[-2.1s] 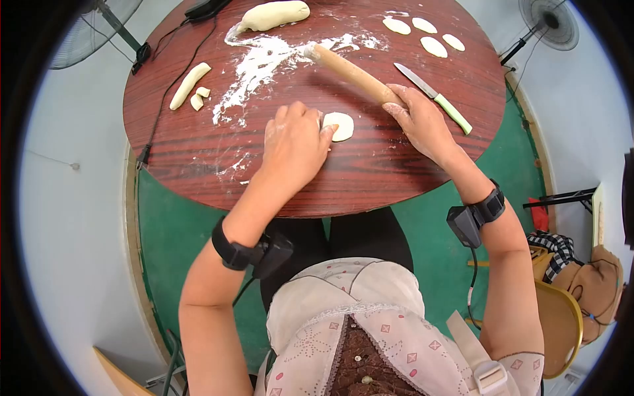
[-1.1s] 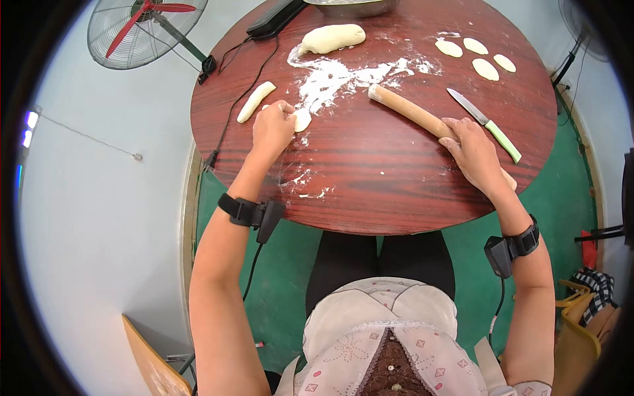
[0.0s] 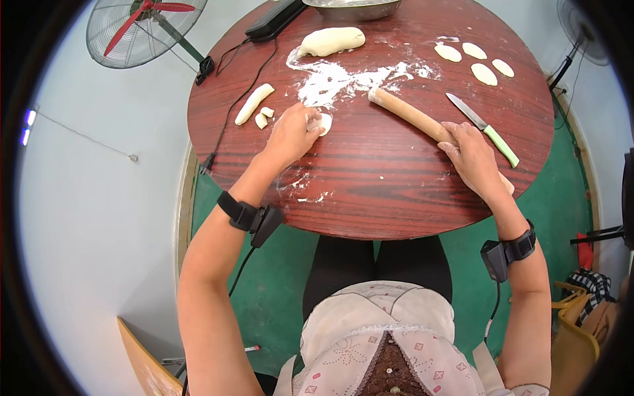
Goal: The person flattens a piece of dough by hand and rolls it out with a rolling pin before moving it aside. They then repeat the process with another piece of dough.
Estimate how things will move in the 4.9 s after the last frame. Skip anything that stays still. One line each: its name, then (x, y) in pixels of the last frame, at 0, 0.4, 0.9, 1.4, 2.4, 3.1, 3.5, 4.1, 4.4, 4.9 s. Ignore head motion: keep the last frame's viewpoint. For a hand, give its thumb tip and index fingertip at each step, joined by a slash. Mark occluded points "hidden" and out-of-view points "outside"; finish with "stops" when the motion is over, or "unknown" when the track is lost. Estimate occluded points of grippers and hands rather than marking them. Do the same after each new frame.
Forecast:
wooden rolling pin: (441, 135) (440, 134) (441, 134) (419, 149) (408, 143) (403, 145) (405, 164) (408, 145) (419, 136) (395, 143)
flat dough disc: (322, 125) (315, 145) (302, 139) (381, 160) (379, 156) (378, 155) (382, 163) (383, 159) (368, 158) (366, 157)
left hand: (320, 128)/(315, 115) (314, 144)/(307, 135) (305, 157)/(305, 143) (401, 203)/(388, 171) (384, 191)/(374, 163) (399, 196)/(383, 165) (388, 199)/(384, 172) (385, 198)/(381, 174) (371, 183)/(362, 160) (396, 202)/(375, 169)
right hand: (442, 144)/(446, 125) (443, 144)/(446, 124) (443, 144)/(446, 124) (421, 164)/(423, 138) (406, 156)/(408, 133) (403, 157)/(408, 130) (407, 173)/(408, 155) (402, 142)/(409, 112) (411, 149)/(415, 129) (386, 147)/(386, 123)

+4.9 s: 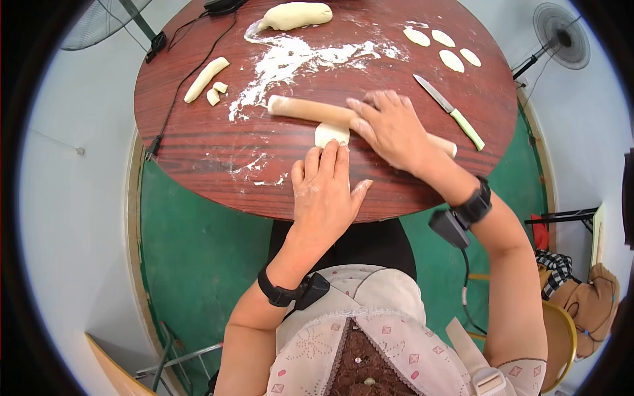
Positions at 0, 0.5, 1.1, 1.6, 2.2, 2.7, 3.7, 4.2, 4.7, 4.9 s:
wooden rolling pin: (363, 121) (373, 116) (368, 119) (374, 119) (357, 116) (381, 109) (347, 112) (357, 116) stops
flat dough disc: (332, 135) (337, 133) (338, 129) (332, 130) (328, 129) (335, 130) (330, 126) (347, 131) stops
left hand: (364, 182)/(341, 148) (355, 181)/(340, 144) (359, 178)/(345, 142) (329, 170)/(325, 138) (358, 183)/(344, 148) (344, 187)/(340, 155) (368, 180)/(345, 141) (361, 196)/(347, 159) (369, 195)/(355, 153) (366, 194)/(353, 153)
right hand: (354, 124)/(353, 100) (370, 124)/(368, 96) (360, 121)/(360, 104) (369, 126)/(366, 99) (351, 118)/(349, 101) (379, 126)/(381, 101) (350, 120)/(346, 100) (351, 110)/(353, 84) (349, 110)/(352, 78) (361, 124)/(355, 102)

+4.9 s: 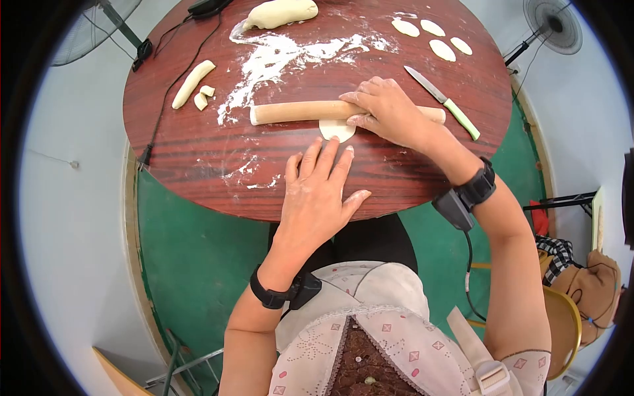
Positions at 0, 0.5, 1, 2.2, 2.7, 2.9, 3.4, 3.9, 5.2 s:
wooden rolling pin: (349, 110) (394, 109) (370, 111) (371, 123) (376, 117) (365, 142) (368, 136) (374, 140) (371, 130)
flat dough disc: (337, 127) (351, 137) (329, 119) (340, 135) (339, 138) (341, 141) (338, 141) (353, 145) (347, 142)
left hand: (362, 191)/(345, 150) (375, 183)/(359, 145) (355, 171)/(328, 132) (341, 164)/(330, 132) (356, 174)/(339, 143) (351, 175)/(335, 147) (348, 180)/(333, 149) (351, 176)/(343, 145) (356, 184)/(337, 153)
right hand: (352, 120)/(345, 97) (390, 117)/(392, 98) (363, 121)/(362, 95) (362, 132)/(360, 106) (363, 129)/(365, 100) (356, 143)/(356, 115) (356, 148)/(366, 110) (367, 148)/(365, 122) (367, 131)/(372, 108)

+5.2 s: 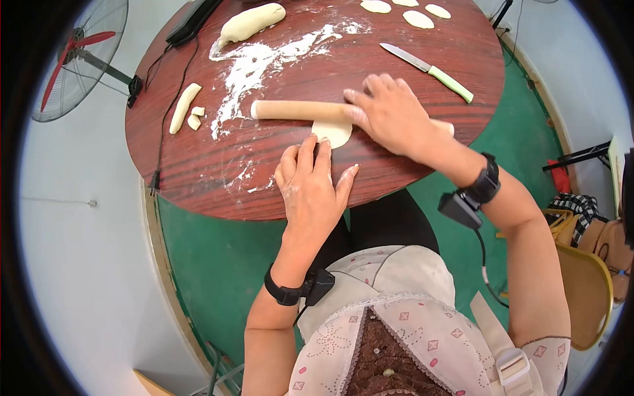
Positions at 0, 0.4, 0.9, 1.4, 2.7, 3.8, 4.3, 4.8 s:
wooden rolling pin: (354, 114) (355, 114) (355, 111) (358, 100) (348, 108) (391, 92) (402, 100) (407, 102)
flat dough disc: (332, 131) (332, 130) (329, 128) (331, 128) (323, 131) (323, 135) (320, 143) (396, 39)
left hand: (349, 170)/(324, 143) (366, 173)/(341, 139) (359, 176)/(330, 144) (365, 172)/(331, 141) (340, 177)/(316, 140) (314, 136)/(301, 135) (312, 139)/(306, 139) (398, 25)/(394, 17)
right hand: (349, 116)/(350, 92) (362, 127)/(354, 98) (358, 112)/(357, 91) (359, 116)/(360, 89) (354, 117)/(346, 94) (391, 106)/(388, 76) (399, 108)/(393, 82) (401, 109)/(398, 84)

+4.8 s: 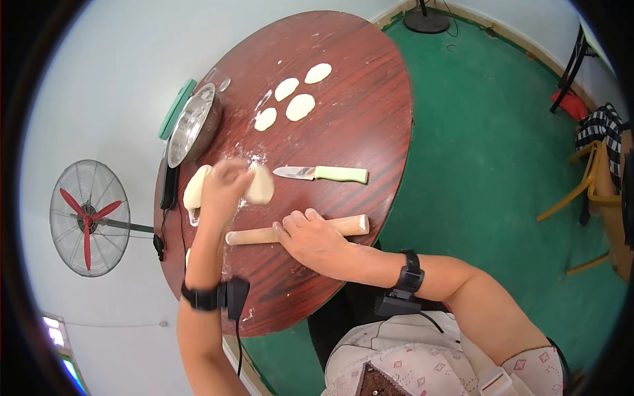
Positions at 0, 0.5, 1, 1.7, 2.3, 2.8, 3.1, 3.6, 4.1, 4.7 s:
wooden rolling pin: (297, 232) (296, 233) (281, 233) stops
flat dough disc: (259, 184) (335, 103) stops
small dough piece: (199, 279) (199, 279) (199, 279) (194, 281) (200, 265) (203, 269) (205, 271) (208, 276) (208, 270) hidden
left hand: (250, 174)/(247, 165) (252, 149)/(255, 144) (193, 286)/(189, 282) (197, 277)/(197, 274) (199, 257)/(195, 255) (204, 259)/(210, 259) (209, 271)/(203, 262) (213, 279)/(209, 268) (213, 271)/(202, 260) (233, 284)/(208, 261)

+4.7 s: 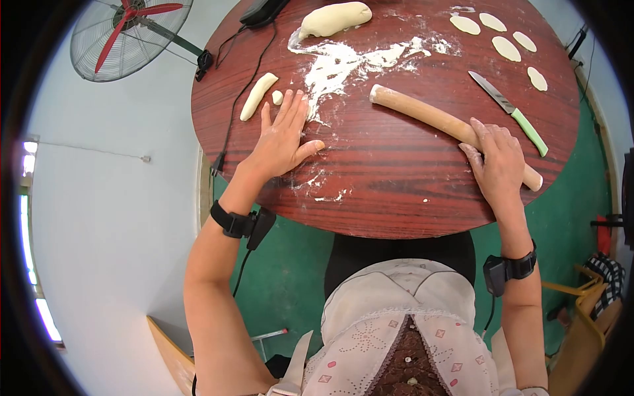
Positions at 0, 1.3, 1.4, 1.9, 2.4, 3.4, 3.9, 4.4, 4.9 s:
small dough piece: hidden (297, 121) (289, 119) (306, 121) (310, 120) (311, 121) (309, 120) (311, 112) (313, 113)
left hand: (323, 145)/(302, 99) (300, 125)/(291, 115) (297, 123)/(287, 116) (308, 125)/(303, 109) (319, 152)/(310, 115) (326, 149)/(306, 111) (311, 125)/(304, 113) (304, 110)/(298, 103) (315, 125)/(312, 112)

